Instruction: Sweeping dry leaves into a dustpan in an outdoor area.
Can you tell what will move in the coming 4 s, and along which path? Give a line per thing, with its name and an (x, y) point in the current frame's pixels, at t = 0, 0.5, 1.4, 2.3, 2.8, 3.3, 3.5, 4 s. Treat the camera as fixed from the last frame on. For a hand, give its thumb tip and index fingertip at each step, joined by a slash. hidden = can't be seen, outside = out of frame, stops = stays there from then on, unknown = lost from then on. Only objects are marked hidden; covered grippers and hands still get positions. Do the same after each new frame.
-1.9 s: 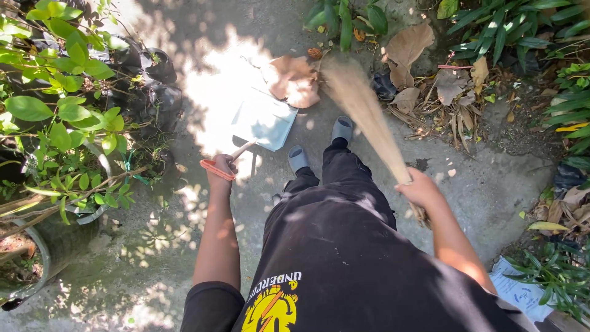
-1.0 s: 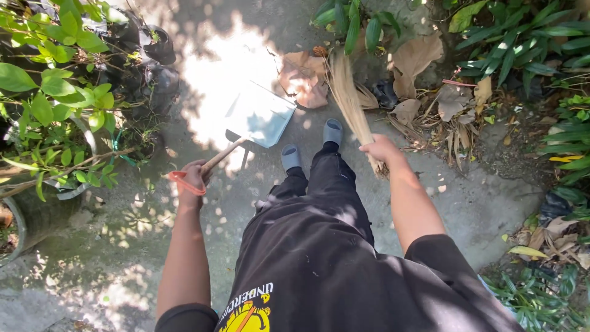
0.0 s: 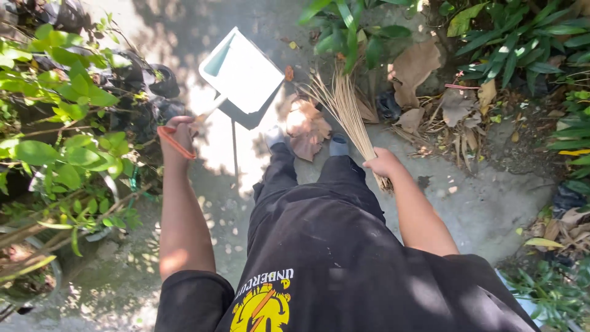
stick broom: (354, 127) (354, 124) (306, 127) (306, 169) (328, 169) (288, 143) (285, 135) (305, 100)
light blue dustpan with orange handle: (238, 78) (225, 96) (219, 96) (253, 104) (256, 115) (238, 110) (232, 104) (229, 89)
large round pinkish-brown dry leaf: (305, 129) (305, 129) (305, 129) (305, 129) (307, 110) (305, 95) stops
left hand: (186, 125)/(191, 120) (170, 116)/(179, 114) (176, 96)/(185, 97) (198, 102)/(196, 102) (192, 112)/(198, 113) (181, 123)/(188, 122) (187, 124)/(195, 124) (190, 121)/(195, 119)
right hand: (364, 164)/(367, 153) (362, 180)/(371, 161) (323, 173)/(326, 161) (333, 213)/(329, 195) (316, 230)/(330, 215) (273, 206)/(291, 195) (276, 198)/(293, 186) (314, 151)/(325, 141)

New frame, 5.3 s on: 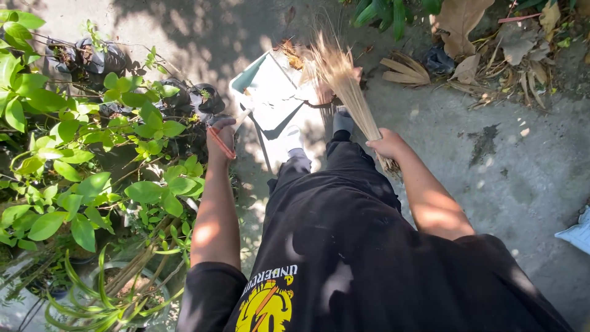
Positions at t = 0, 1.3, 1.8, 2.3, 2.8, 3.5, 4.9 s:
stick broom: (355, 103) (407, 151) (394, 135) (340, 118) (324, 131) (343, 108) (342, 59)
large round pinkish-brown dry leaf: (328, 85) (358, 75) stops
small orange fruit piece: (295, 62) (295, 62) (295, 62) (295, 62) (291, 72) (286, 86) (283, 95)
small orange fruit piece: (295, 64) (295, 64) (295, 64) (295, 64) (295, 64) (295, 64) (252, 88)
left hand: (230, 130)/(234, 122) (215, 114)/(218, 108) (208, 118)/(211, 111) (226, 105)/(228, 101) (217, 104)/(219, 99) (221, 98)/(225, 98) (232, 130)/(233, 125)
right hand: (368, 144)/(374, 140) (407, 215)/(423, 198) (400, 195)/(407, 180) (358, 162)/(363, 151) (368, 179)/(366, 156) (361, 161)/(366, 145) (373, 113)/(376, 94)

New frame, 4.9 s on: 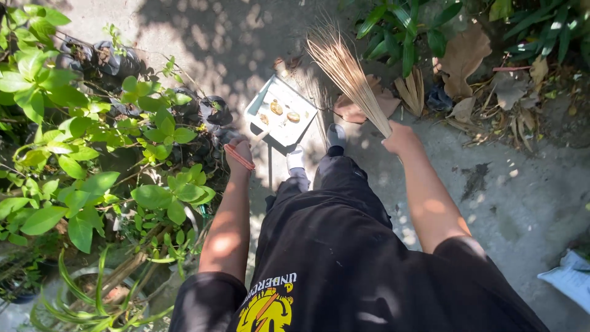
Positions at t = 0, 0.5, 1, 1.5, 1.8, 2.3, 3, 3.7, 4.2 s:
stick broom: (358, 90) (384, 81) (384, 78) (368, 91) (376, 132) (373, 159) (404, 165) (505, 255) (524, 268)
light blue dustpan with orange handle: (278, 114) (280, 108) (280, 110) (277, 134) (274, 139) (274, 146) (293, 152) (438, 152) (578, 193)
small orange fruit piece: (293, 116) (294, 110) (294, 111) (291, 132) (288, 139) (288, 146) (307, 154) (455, 166) (572, 205)
small orange fruit piece: (277, 108) (277, 97) (277, 101) (273, 127) (268, 135) (269, 145) (295, 154) (475, 166) outside
left hand: (246, 145)/(247, 140) (245, 139)/(244, 133) (246, 151)/(245, 145) (251, 179)/(250, 172) (251, 167)/(249, 161) (256, 165)/(258, 161) (250, 175)/(255, 172) (344, 203)/(350, 199) (494, 171)/(503, 169)
right hand: (383, 142)/(387, 125) (449, 126)/(442, 97) (447, 121)/(438, 92) (405, 137)/(405, 122) (437, 176)/(430, 150) (422, 207)/(419, 182) (463, 240)/(464, 210) (493, 294)/(495, 288) (493, 302)/(493, 297)

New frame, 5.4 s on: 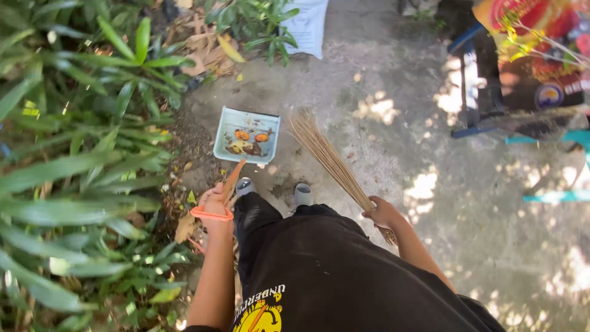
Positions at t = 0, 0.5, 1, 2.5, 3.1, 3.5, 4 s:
stick broom: (341, 173) (315, 173) (284, 147) (245, 12) (246, 12) outside outside
light blue dustpan with orange handle: (246, 141) (228, 110) (209, 108) (192, 52) (175, 30) outside outside
small orange fruit piece: (262, 137) (242, 110) (225, 111) (207, 56) (190, 36) outside outside
small orange fruit piece: (242, 135) (225, 103) (206, 103) (188, 46) (169, 27) outside outside
left hand: (220, 194)/(217, 190) (197, 150)/(195, 145) (184, 144)/(188, 140) (164, 105)/(166, 102) (129, 98)/(135, 96) (94, 38)/(102, 35) outside
right hand: (363, 216)/(369, 199) (320, 216)/(334, 205) (290, 185)/(306, 173) (284, 52)/(290, 35) (286, 50)/(296, 38) (280, 33)/(290, 23) outside

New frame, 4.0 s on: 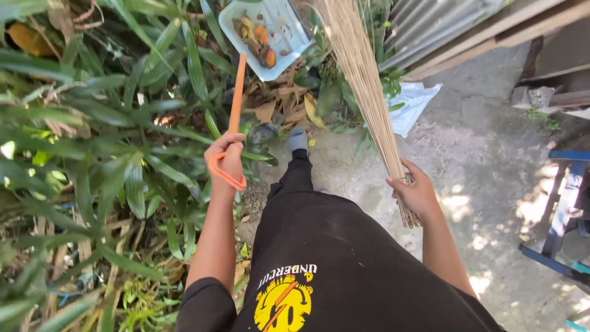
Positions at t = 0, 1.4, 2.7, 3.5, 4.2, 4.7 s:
stick broom: (371, 101) (350, 45) (359, 33) (374, 39) (343, 182) (362, 300)
light blue dustpan with orange handle: (262, 37) outside outside (285, 46) (328, 256) outside
left hand: (237, 144)/(241, 137) (258, 86)/(250, 82) (251, 99)/(252, 110) (329, 173)/(329, 176) (453, 309)/(452, 309) outside
right hand: (388, 179)/(401, 158) (376, 128)/(388, 112) (380, 115)/(390, 99) (441, 91)/(439, 83) (403, 174)/(394, 167) (403, 270)/(390, 262)

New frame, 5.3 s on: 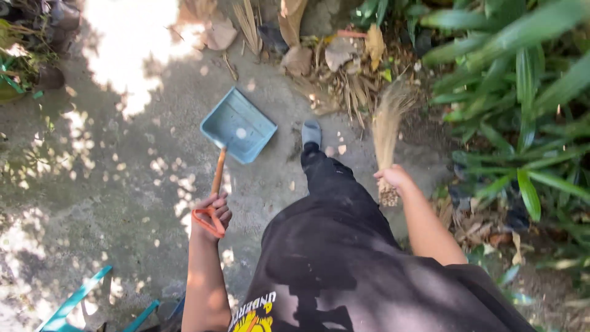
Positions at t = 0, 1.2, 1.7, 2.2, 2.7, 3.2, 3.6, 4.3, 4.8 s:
stick broom: (386, 140) (345, 100) (320, 125) (381, 132) (333, 76) (372, 126) (326, 80) (321, 80) (375, 145)
light blue dustpan with orange handle: (237, 129) (224, 24) (241, 37) (289, 78) (291, 75) (297, 39) (313, 42) (306, 60) (309, 68)
grey lobed dry leaf: (339, 53) hidden hidden hidden outside outside stops
dried fan-shaped palm frond: (356, 94) (278, 49) (287, 54) (283, 32) (284, 38) stops
narrow folded dry palm frond: hidden hidden (295, 12) outside (326, 29) (318, 14) (329, 34) (337, 35) (342, 35)
left hand: (215, 194)/(224, 193) (110, 54)/(154, 64) (136, 75)/(146, 70) (193, 105)/(197, 98) (193, 112)/(194, 108) (245, 81)/(242, 91) (239, 35)/(248, 59) (225, 74)/(249, 79) (267, 83)/(266, 87)
right hand: (375, 174)/(377, 174) (341, 157)/(353, 144) (300, 158)/(311, 152) (356, 212)/(371, 199) (314, 125)/(320, 118) (330, 186)/(348, 179) (320, 134)/(328, 121) (315, 138)/(324, 125) (331, 200)/(348, 194)

